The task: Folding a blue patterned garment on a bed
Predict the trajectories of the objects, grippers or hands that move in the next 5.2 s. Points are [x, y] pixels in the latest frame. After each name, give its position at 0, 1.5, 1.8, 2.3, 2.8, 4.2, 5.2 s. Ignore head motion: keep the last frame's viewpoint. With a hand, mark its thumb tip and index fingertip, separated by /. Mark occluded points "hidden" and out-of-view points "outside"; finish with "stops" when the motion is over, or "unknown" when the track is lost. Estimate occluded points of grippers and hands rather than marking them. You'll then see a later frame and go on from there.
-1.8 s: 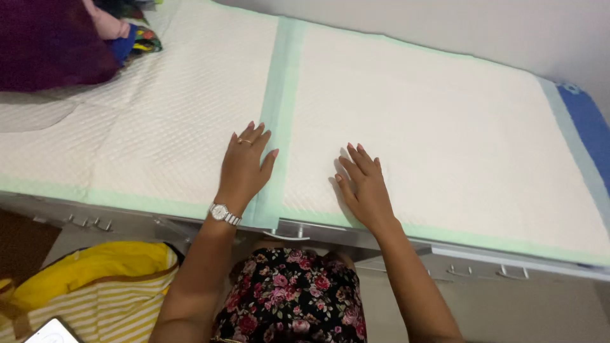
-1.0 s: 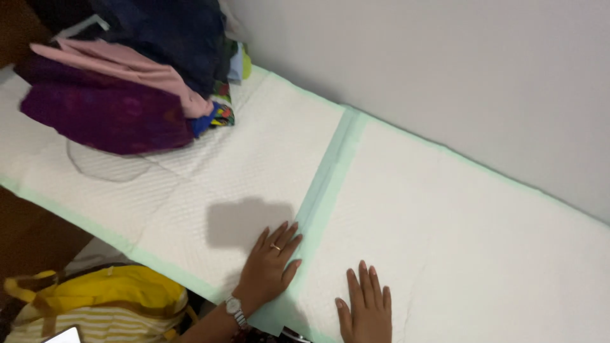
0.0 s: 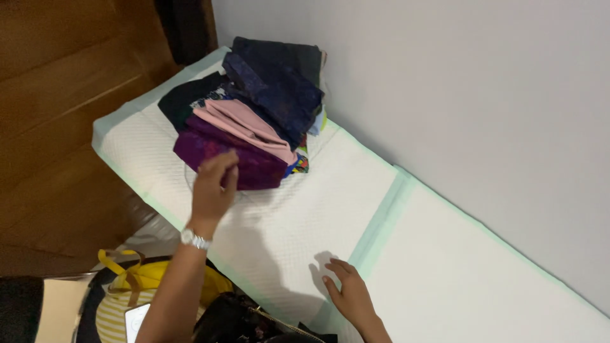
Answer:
dark blue patterned shirt: [274, 91] [292, 108] [355, 150] [354, 255] [397, 295] [452, 288] [383, 280]
left hand: [234, 169]/[238, 158] [290, 78]/[292, 72] [369, 156]/[369, 160] [439, 248]/[434, 264] [440, 247]/[444, 262] [413, 211]/[413, 212] [363, 275]/[367, 258]
right hand: [325, 278]/[325, 266] [312, 233]/[307, 227] [361, 225]/[360, 210] [380, 279]/[396, 256] [452, 300]/[469, 312] [530, 328]/outside [424, 318]/[428, 308]

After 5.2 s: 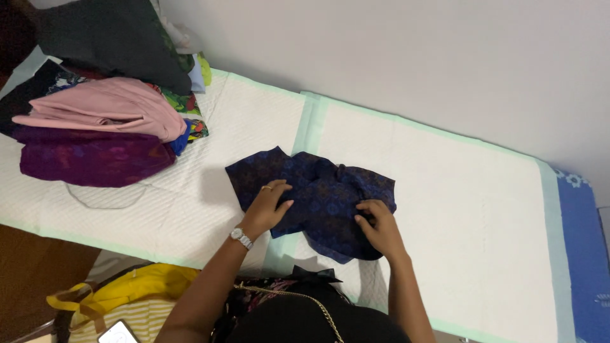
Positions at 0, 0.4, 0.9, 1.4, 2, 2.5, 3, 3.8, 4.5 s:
dark blue patterned shirt: [319, 200] [321, 202] [320, 203] [344, 185] [335, 193] [315, 193] [320, 198] [322, 198] [336, 190]
left hand: [292, 203]/[292, 187] [293, 214]/[288, 191] [296, 198]/[294, 193] [313, 139]/[313, 135] [269, 157]/[270, 156] [278, 184]/[275, 176] [300, 212]/[299, 187] [295, 199]/[298, 191] [326, 168]/[300, 130]
right hand: [356, 217]/[357, 207] [361, 214]/[373, 201] [368, 213]/[372, 212] [414, 188]/[416, 191] [415, 219]/[422, 221] [366, 208]/[367, 205] [349, 197]/[356, 177] [363, 198]/[361, 191] [386, 190]/[384, 188]

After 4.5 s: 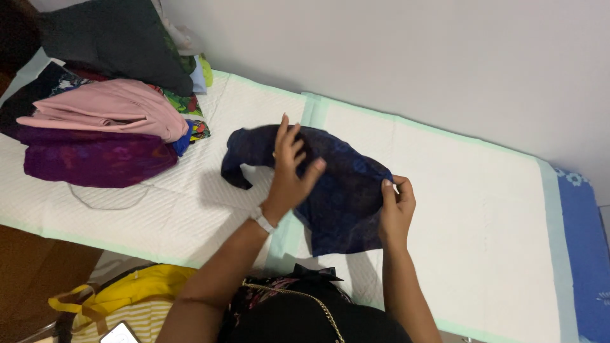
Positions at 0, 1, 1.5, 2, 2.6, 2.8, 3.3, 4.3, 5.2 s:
dark blue patterned shirt: [335, 186] [305, 190] [300, 191] [299, 180] [298, 184] [301, 185] [304, 188] [346, 182] [327, 181]
left hand: [325, 163]/[299, 126] [290, 193]/[300, 172] [269, 172]/[280, 154] [254, 190]/[267, 170] [250, 211]/[224, 238] [263, 234]/[233, 246] [253, 246]/[228, 231] [240, 167]/[244, 162] [240, 133]/[241, 131]
right hand: [386, 186]/[384, 184] [339, 206]/[344, 178] [374, 189]/[370, 184] [379, 188]/[384, 177] [355, 220]/[358, 211] [354, 223]/[356, 219] [405, 208]/[409, 207] [463, 204]/[464, 193] [426, 208]/[426, 197]

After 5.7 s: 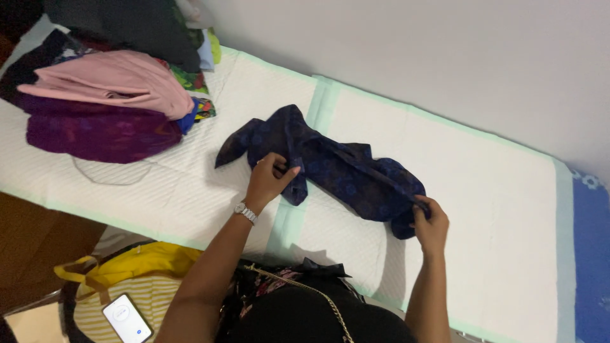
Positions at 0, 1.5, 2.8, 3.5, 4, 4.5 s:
dark blue patterned shirt: [332, 170] [330, 183] [345, 177] [313, 174] [371, 118] [361, 153]
left hand: [299, 170]/[285, 162] [354, 249]/[359, 247] [273, 168]/[267, 152] [200, 150]/[219, 145] [211, 69]/[221, 59] [219, 121]/[228, 130]
right hand: [416, 208]/[417, 197] [343, 258]/[354, 243] [329, 235]/[330, 226] [409, 198]/[414, 195] [558, 156]/[565, 160] [520, 218]/[527, 216]

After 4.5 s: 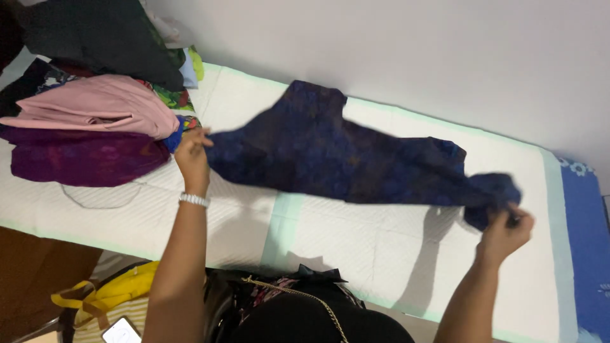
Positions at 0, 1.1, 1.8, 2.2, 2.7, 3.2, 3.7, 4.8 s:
dark blue patterned shirt: [343, 157] [344, 176] [337, 175] [340, 174] [339, 174] [337, 171] [352, 180] [338, 198]
left hand: [201, 136]/[210, 144] [289, 180]/[282, 164] [287, 184]/[280, 179] [285, 186]/[279, 182] [285, 186]/[278, 182] [277, 169]/[273, 167] [258, 188]/[255, 194] [285, 182]/[284, 175]
right hand: [505, 210]/[512, 208] [456, 253]/[470, 250] [429, 245]/[444, 246] [428, 247]/[441, 245] [427, 248]/[438, 248] [442, 251]/[446, 245] [496, 268]/[488, 259] [424, 194]/[431, 184]

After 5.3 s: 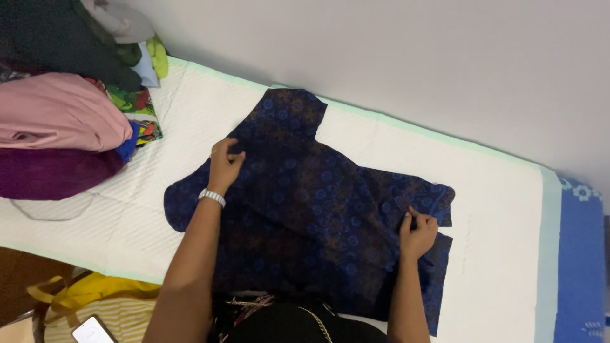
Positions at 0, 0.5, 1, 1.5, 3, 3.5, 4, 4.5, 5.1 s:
dark blue patterned shirt: [310, 214] [310, 214] [313, 212] [310, 222] [308, 272] [325, 225] [332, 207] [328, 203] [323, 204]
left hand: [243, 153]/[235, 140] [242, 139]/[228, 129] [260, 132]/[238, 118] [244, 134]/[244, 130] [175, 180]/[176, 178] [217, 118]/[216, 116] [251, 100]/[247, 96] [308, 152]/[311, 144] [270, 161]/[270, 140]
right hand: [407, 213]/[409, 208] [412, 213]/[413, 211] [419, 218]/[418, 217] [422, 224]/[425, 225] [489, 298]/[493, 297] [502, 211]/[508, 207] [479, 160]/[481, 160] [394, 152]/[415, 136] [389, 186]/[404, 168]

